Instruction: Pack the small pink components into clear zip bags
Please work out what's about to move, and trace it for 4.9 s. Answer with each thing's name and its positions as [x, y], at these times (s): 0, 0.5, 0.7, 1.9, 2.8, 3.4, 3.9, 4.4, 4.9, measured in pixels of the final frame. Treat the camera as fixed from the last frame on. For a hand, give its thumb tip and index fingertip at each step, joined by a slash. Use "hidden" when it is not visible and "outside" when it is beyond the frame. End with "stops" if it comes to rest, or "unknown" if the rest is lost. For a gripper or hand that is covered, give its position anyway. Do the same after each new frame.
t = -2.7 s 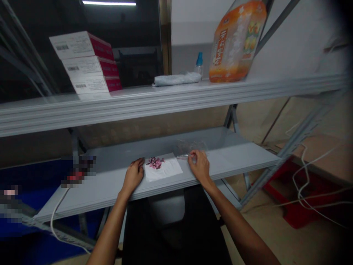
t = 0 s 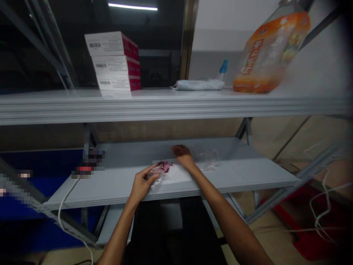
clear zip bag: [157, 179] [153, 179] [153, 181] [158, 185] [161, 187] [160, 184] [160, 185] [162, 187] [163, 190]
left hand: [159, 175]/[158, 166] [155, 173]/[154, 166] [154, 174]/[152, 167] [160, 178]/[160, 171] [164, 182]/[163, 176] [158, 176]/[157, 170] [159, 177]/[158, 171] [163, 180]/[162, 174] [166, 181]/[166, 175]
right hand: [175, 152]/[172, 152] [166, 158]/[164, 158] [164, 162]/[162, 164] [165, 173]/[162, 169] [168, 180]/[166, 181] [178, 166]/[173, 164] [178, 168]/[172, 168] unknown

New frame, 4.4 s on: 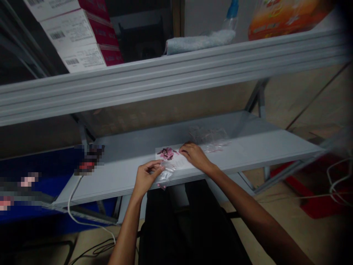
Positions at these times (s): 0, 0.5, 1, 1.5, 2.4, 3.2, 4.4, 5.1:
left hand: [164, 168]/[163, 162] [168, 170]/[167, 162] [165, 167]/[164, 159] [165, 167]/[163, 160] [160, 164]/[157, 157] [161, 164]/[160, 165] [165, 167]/[165, 168] [164, 167]/[163, 167]

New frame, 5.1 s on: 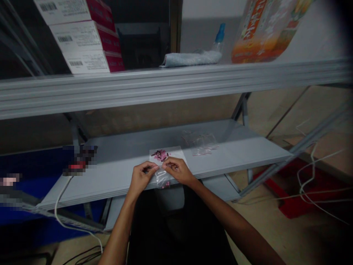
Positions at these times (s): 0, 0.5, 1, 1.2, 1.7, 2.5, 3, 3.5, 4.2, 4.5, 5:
clear zip bag: [163, 177] [160, 175] [129, 156] stops
clear zip bag: hidden hidden hidden [194, 144] [158, 169] [151, 177] [155, 180] [153, 179] stops
right hand: [164, 167]/[164, 168] [165, 164]/[165, 168] [202, 152]/[194, 144] [195, 148]/[191, 146] [167, 166]/[163, 163] [170, 162]/[167, 161] [162, 172]/[157, 170] [171, 159]/[163, 156] [175, 156]/[171, 155] [170, 159]/[168, 158] [169, 162]/[161, 156]

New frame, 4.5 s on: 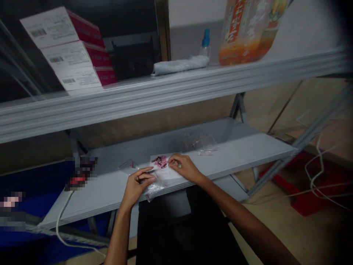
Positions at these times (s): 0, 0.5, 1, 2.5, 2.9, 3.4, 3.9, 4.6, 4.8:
right hand: [170, 165]/[168, 165] [169, 169]/[160, 164] [172, 169]/[165, 166] [172, 164]/[171, 167] [161, 179]/[160, 179] [162, 179]/[162, 176] [173, 168]/[166, 167] [161, 176]/[159, 171] [161, 175]/[162, 173]

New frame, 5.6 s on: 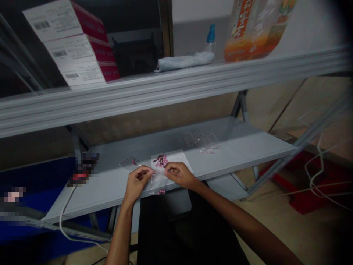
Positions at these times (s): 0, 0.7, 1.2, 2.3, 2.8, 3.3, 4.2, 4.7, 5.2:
clear zip bag: [158, 182] [161, 186] [162, 182] [160, 177] [160, 183] [162, 183] [160, 182] [149, 171] [134, 169]
left hand: [153, 173]/[153, 173] [159, 175]/[158, 176] [157, 173]/[157, 175] [152, 172]/[151, 172] [158, 176]/[156, 176] [157, 174]/[157, 174] [156, 174]/[155, 173] [140, 168]/[139, 170] [126, 168]/[118, 161]
right hand: [165, 174]/[167, 176] [163, 177]/[163, 178] [163, 174]/[165, 175] [165, 171]/[167, 174] [164, 176]/[163, 177] [162, 174]/[162, 175] [164, 175]/[165, 177] [182, 155]/[176, 149] [198, 150]/[192, 144]

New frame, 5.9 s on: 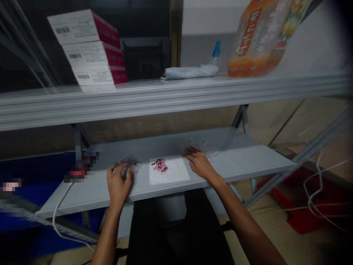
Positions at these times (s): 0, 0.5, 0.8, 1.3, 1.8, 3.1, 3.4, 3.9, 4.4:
clear zip bag: [190, 149] [172, 151] [154, 176] [151, 179] [150, 185] [155, 189] [154, 184] [154, 183] [157, 183]
left hand: [130, 170]/[129, 164] [135, 171]/[134, 164] [148, 174]/[145, 174] [146, 174]/[142, 169] [151, 179]/[147, 170] [158, 184]/[158, 172] [155, 178]/[154, 167] [155, 178]/[154, 166] [157, 179]/[158, 172]
right hand: [192, 161]/[185, 157] [180, 166]/[172, 158] [167, 181]/[157, 173] [168, 177]/[163, 172] [169, 173]/[167, 173] [169, 170]/[162, 168] [171, 171]/[165, 169] [168, 174]/[163, 172] [168, 174]/[166, 176]

